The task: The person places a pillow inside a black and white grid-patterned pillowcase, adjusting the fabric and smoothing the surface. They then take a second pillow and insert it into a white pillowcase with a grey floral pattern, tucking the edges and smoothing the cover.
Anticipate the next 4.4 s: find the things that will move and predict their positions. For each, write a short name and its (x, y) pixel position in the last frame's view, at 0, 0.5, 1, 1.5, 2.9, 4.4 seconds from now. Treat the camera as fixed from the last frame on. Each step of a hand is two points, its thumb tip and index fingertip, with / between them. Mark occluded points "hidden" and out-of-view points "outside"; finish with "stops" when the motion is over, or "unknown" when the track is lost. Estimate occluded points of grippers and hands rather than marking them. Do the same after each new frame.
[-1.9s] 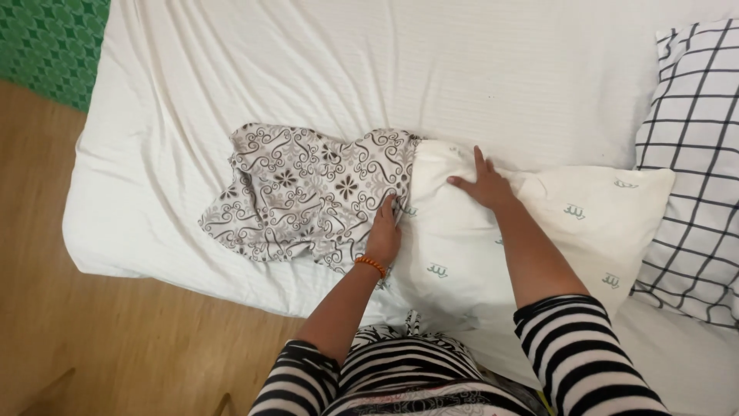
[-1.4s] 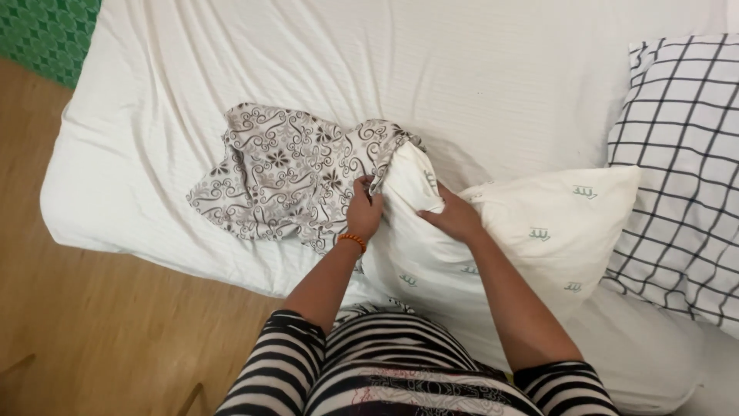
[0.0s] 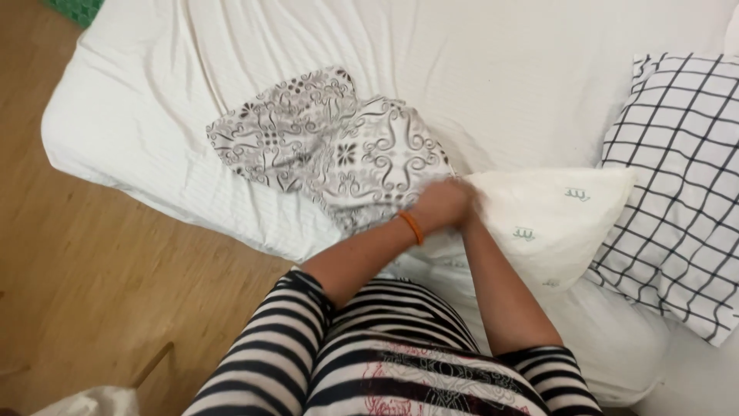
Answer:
white pillow with green logos: (514, 225) (455, 204) (468, 187) (470, 194) (426, 235) (415, 276)
grey floral pillowcase: (341, 153) (345, 111) (340, 104) (353, 113) (314, 105) (340, 156)
left hand: (459, 218)/(469, 198) (372, 175)/(369, 160) (355, 184)/(354, 166) (372, 175)/(364, 165) (320, 167)/(319, 154) (408, 214)/(415, 203)
right hand: (430, 188)/(443, 173) (469, 129)/(482, 115) (406, 252)/(404, 218) (401, 237)/(419, 192) (451, 188)/(449, 188) (426, 214)/(451, 182)

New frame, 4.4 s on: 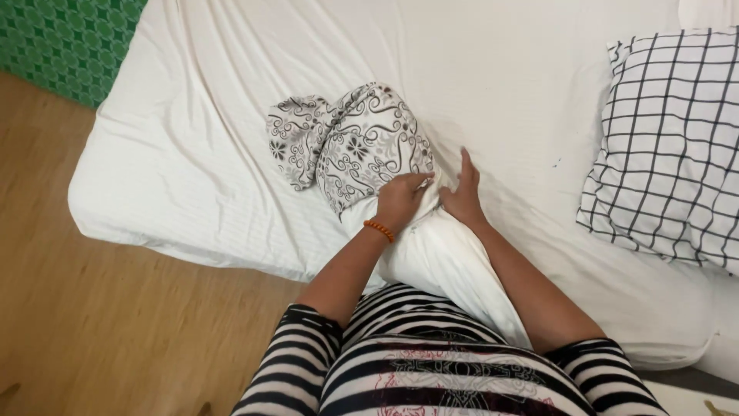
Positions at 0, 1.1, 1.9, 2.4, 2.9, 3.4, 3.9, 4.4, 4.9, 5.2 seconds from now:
white pillow with green logos: (441, 252) (445, 246) (490, 206) (490, 220) (510, 211) (500, 227) (490, 212) (523, 217) (507, 215) (510, 229)
grey floral pillowcase: (352, 144) (360, 143) (368, 133) (371, 142) (382, 143) (395, 122) (437, 78) (380, 107) (379, 159) (389, 157)
left hand: (427, 190)/(432, 178) (391, 199)/(398, 190) (365, 204)/(364, 195) (370, 209)/(359, 202) (383, 212)/(382, 213) (391, 166)/(381, 161) (500, 152)/(494, 143) (431, 153)/(424, 148) (410, 238)/(401, 245) (398, 245)/(395, 245)
right hand: (440, 192)/(459, 156) (449, 211)/(451, 174) (440, 231)/(436, 210) (422, 269)/(430, 227) (437, 248)/(431, 209) (488, 187)/(494, 159) (510, 167)/(510, 158) (462, 175)/(477, 143) (452, 258)/(443, 227) (432, 251)/(428, 224)

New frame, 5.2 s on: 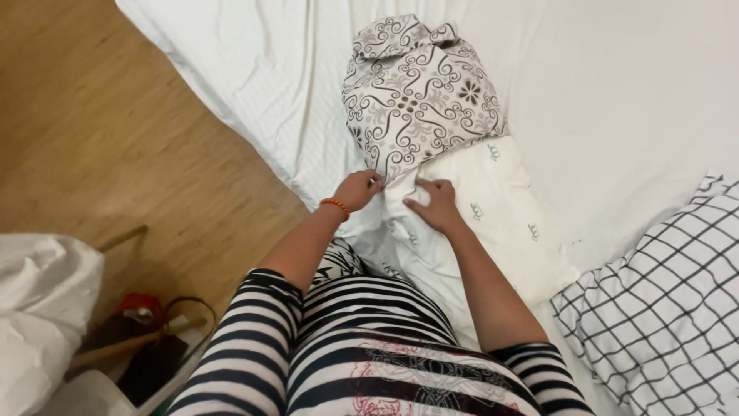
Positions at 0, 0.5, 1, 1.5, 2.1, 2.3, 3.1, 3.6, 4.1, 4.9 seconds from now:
white pillow with green logos: (485, 225) (493, 233) (491, 211) (483, 220) (485, 233) (486, 224) (483, 229) (473, 237) (509, 212) (507, 201)
grey floral pillowcase: (418, 98) (420, 121) (414, 111) (402, 109) (396, 93) (402, 99) (418, 94) (411, 101) (408, 88) (386, 107)
left hand: (380, 183)/(379, 183) (349, 159)/(346, 165) (354, 77)/(359, 90) (305, 51)/(298, 69) (412, 179)/(423, 170) (410, 201)/(418, 188) (415, 174)/(420, 160) (441, 179)/(445, 145) (409, 141)/(409, 141) (400, 188)/(392, 189)
right hand: (405, 205)/(418, 181) (442, 169)/(470, 165) (448, 194)/(469, 180) (429, 199)/(460, 186) (429, 201)/(455, 185) (464, 236)/(483, 221) (539, 258)/(569, 271) (536, 271)/(559, 294) (592, 252)/(641, 249) (484, 146)/(508, 121)

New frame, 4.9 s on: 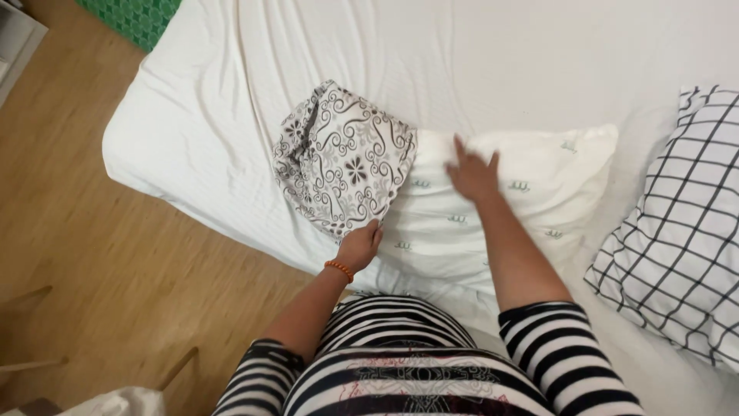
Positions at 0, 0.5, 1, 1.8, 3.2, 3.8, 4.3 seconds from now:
white pillow with green logos: (485, 208) (502, 227) (504, 239) (516, 233) (498, 233) (513, 215) (528, 211)
grey floral pillowcase: (344, 162) (348, 163) (350, 169) (357, 178) (364, 188) (362, 189) (374, 194)
left hand: (381, 229)/(375, 231) (413, 200)/(400, 164) (431, 193)/(434, 176) (435, 211)/(431, 191) (366, 116)/(367, 91) (368, 152)/(362, 147) (360, 174)/(354, 174)
right hand: (445, 166)/(459, 137) (426, 219)/(450, 175) (422, 242)/(427, 206) (437, 211)/(432, 210) (467, 227)/(470, 227) (453, 213)/(455, 207) (419, 154)/(440, 176)

